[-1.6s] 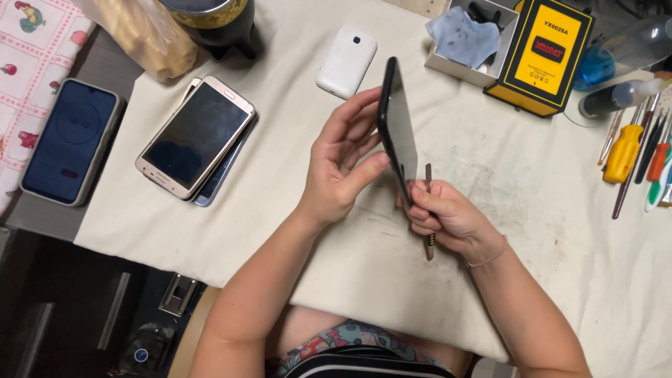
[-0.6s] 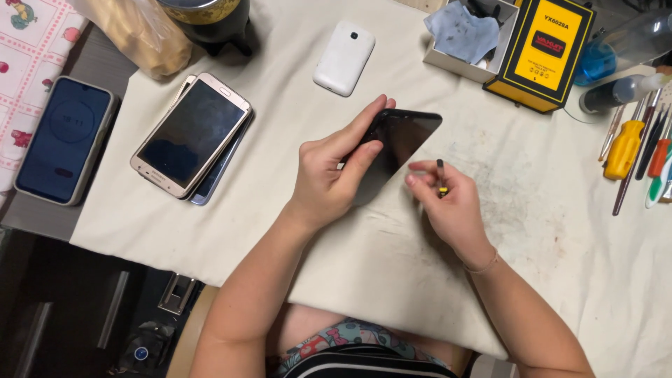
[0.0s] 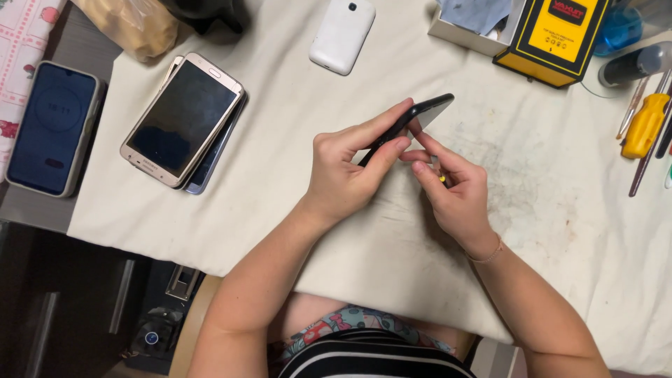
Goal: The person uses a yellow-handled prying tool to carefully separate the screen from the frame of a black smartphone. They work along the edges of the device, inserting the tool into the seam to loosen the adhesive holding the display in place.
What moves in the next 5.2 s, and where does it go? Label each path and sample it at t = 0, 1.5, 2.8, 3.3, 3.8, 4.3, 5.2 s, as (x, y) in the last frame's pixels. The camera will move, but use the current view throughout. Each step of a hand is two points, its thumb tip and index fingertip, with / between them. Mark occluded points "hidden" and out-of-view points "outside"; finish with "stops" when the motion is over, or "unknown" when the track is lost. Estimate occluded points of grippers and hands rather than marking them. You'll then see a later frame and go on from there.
black smartphone: (410, 124) (399, 136) (394, 124) stops
yellow and black prying tool: (443, 178) (566, 155) (504, 168) (497, 178) (497, 193) (483, 229) (484, 225)
left hand: (405, 139)/(407, 104) (429, 190)/(417, 118) (414, 163)/(398, 77) (412, 165)/(393, 76) (414, 166)/(401, 81) (421, 165)/(406, 103) (426, 154)/(402, 97)
right hand: (417, 160)/(421, 126) (557, 153)/(473, 138) (444, 154)/(444, 142) (438, 157)/(434, 148) (436, 167)/(436, 159) (432, 181)/(435, 176) (432, 169)/(435, 162)

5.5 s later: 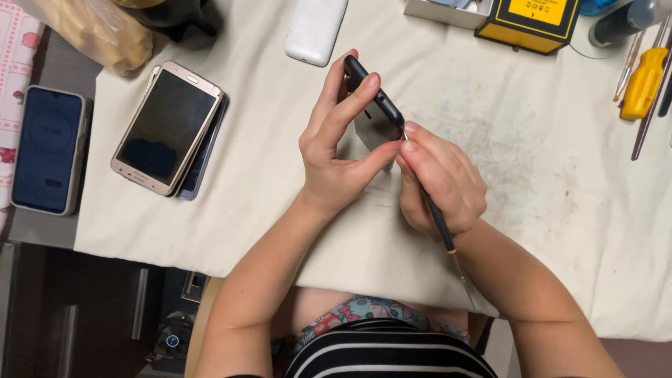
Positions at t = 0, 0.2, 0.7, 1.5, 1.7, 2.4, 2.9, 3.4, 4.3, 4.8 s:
black smartphone: (374, 109) (367, 107) (370, 107) (375, 102) (372, 101) (390, 94) (379, 105) (383, 106) (375, 106) (381, 113)
yellow and black prying tool: (435, 213) (466, 192) (463, 196) (407, 205) (447, 199) (436, 204) (457, 203) (472, 209) (442, 208) (469, 200)
left hand: (403, 131)/(371, 81) (399, 133)/(361, 81) (402, 146)/(374, 82) (402, 132)/(376, 77) (402, 138)/(373, 75) (416, 132)/(395, 72) (405, 140)/(380, 80) (413, 149)/(390, 88) (376, 144)/(379, 90) (377, 149)/(386, 105)
right hand: (408, 154)/(408, 146) (407, 145)/(406, 138) (441, 155)/(429, 187) (406, 177)/(410, 174) (434, 159)/(409, 162) (440, 162)/(422, 149) (446, 160)/(441, 185) (446, 158)/(432, 175) (427, 170)/(421, 188) (449, 160)/(422, 201)

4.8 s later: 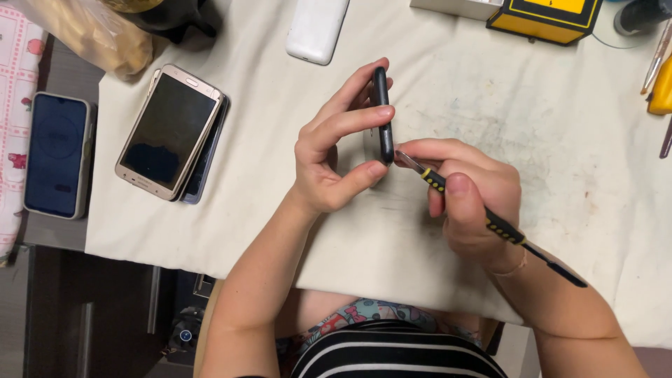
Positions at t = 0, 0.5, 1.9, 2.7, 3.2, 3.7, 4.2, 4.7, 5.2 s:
black smartphone: (383, 120) (384, 120) (388, 138) (388, 137) (392, 137) (393, 134) (391, 134) (389, 132) (394, 128)
yellow and black prying tool: (479, 212) (494, 210) (525, 213) (519, 212) (519, 235) (520, 222) (496, 249) (494, 239) (503, 239)
left hand: (380, 159)/(389, 112) (383, 161)/(391, 115) (412, 177)/(402, 127) (411, 176)/(401, 126) (420, 178)/(405, 128) (421, 177)/(404, 125) (422, 174)/(402, 125) (415, 167)/(399, 123) (420, 174)/(405, 122)
right hand: (457, 171)/(429, 210) (462, 168)/(415, 185) (472, 169)/(423, 160) (470, 170)/(424, 161) (466, 181)/(426, 178) (457, 170)/(427, 173) (459, 190)/(434, 202) (464, 183)/(422, 168) (459, 179)/(438, 189)

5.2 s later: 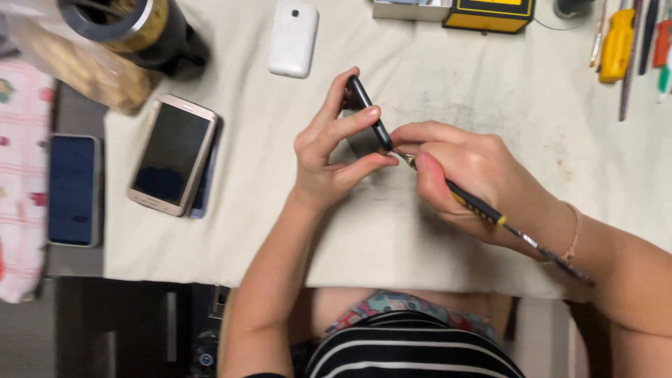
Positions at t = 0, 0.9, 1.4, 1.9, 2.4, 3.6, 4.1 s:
black smartphone: (368, 121) (341, 105) (345, 103) (327, 115) (328, 119) (340, 123) (340, 120)
yellow and black prying tool: (472, 202) (421, 142) (406, 162) (438, 127) (433, 156) (445, 163) (446, 160)
left hand: (397, 159)/(375, 114) (361, 131)/(323, 60) (369, 125)/(334, 56) (340, 130)/(304, 57) (309, 153)/(340, 81) (339, 152)/(343, 83) (341, 145)/(340, 78)
right hand: (426, 155)/(413, 169) (379, 106)/(350, 113) (382, 113)/(379, 139) (418, 94)/(386, 87) (381, 139)/(375, 119) (402, 153)/(390, 150) (402, 146)/(390, 146)

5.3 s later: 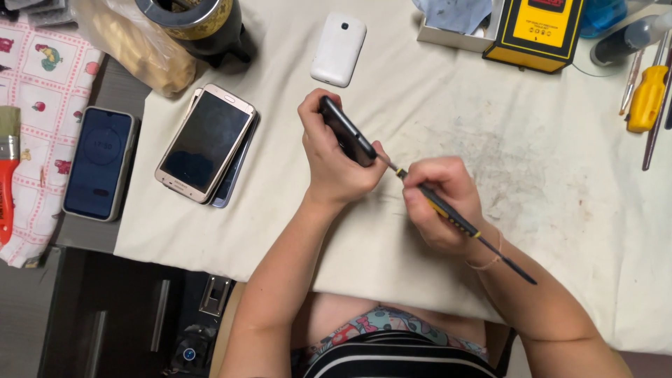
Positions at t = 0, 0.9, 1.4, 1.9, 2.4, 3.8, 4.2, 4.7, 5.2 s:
black smartphone: (348, 132) (349, 136) (354, 144) (356, 140) (356, 142) (364, 142) (375, 148) (365, 142) (365, 142)
yellow and black prying tool: (446, 210) (432, 197) (472, 194) (478, 186) (469, 186) (491, 175) (462, 178) (481, 172) (487, 170)
left hand: (376, 148)/(333, 103) (377, 140)/(331, 110) (376, 141)/(329, 125) (376, 139)/(332, 123) (376, 142)/(331, 123) (390, 143)/(333, 122) (389, 139)/(342, 122) (382, 139)/(338, 122) (383, 139)/(337, 123)
right hand: (412, 189)/(408, 178) (418, 189)/(380, 178) (453, 170)/(449, 200) (452, 165)/(447, 190) (408, 166)/(437, 189) (471, 157)/(458, 177) (404, 146)/(436, 182) (418, 168)/(447, 179) (423, 163)/(453, 170)

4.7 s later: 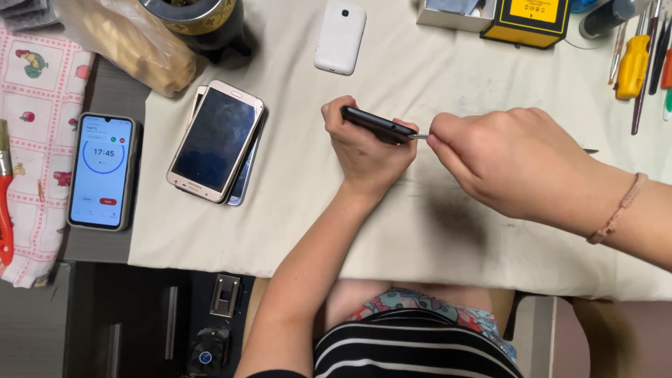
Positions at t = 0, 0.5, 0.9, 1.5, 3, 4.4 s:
yellow and black prying tool: (499, 144) (505, 141) (512, 141) (529, 140) (507, 123) (488, 139)
right hand: (436, 146)/(465, 154) (441, 140)/(470, 145) (443, 139)/(471, 145) (471, 142)/(480, 148) (447, 133)/(456, 141) (452, 116)/(445, 128)

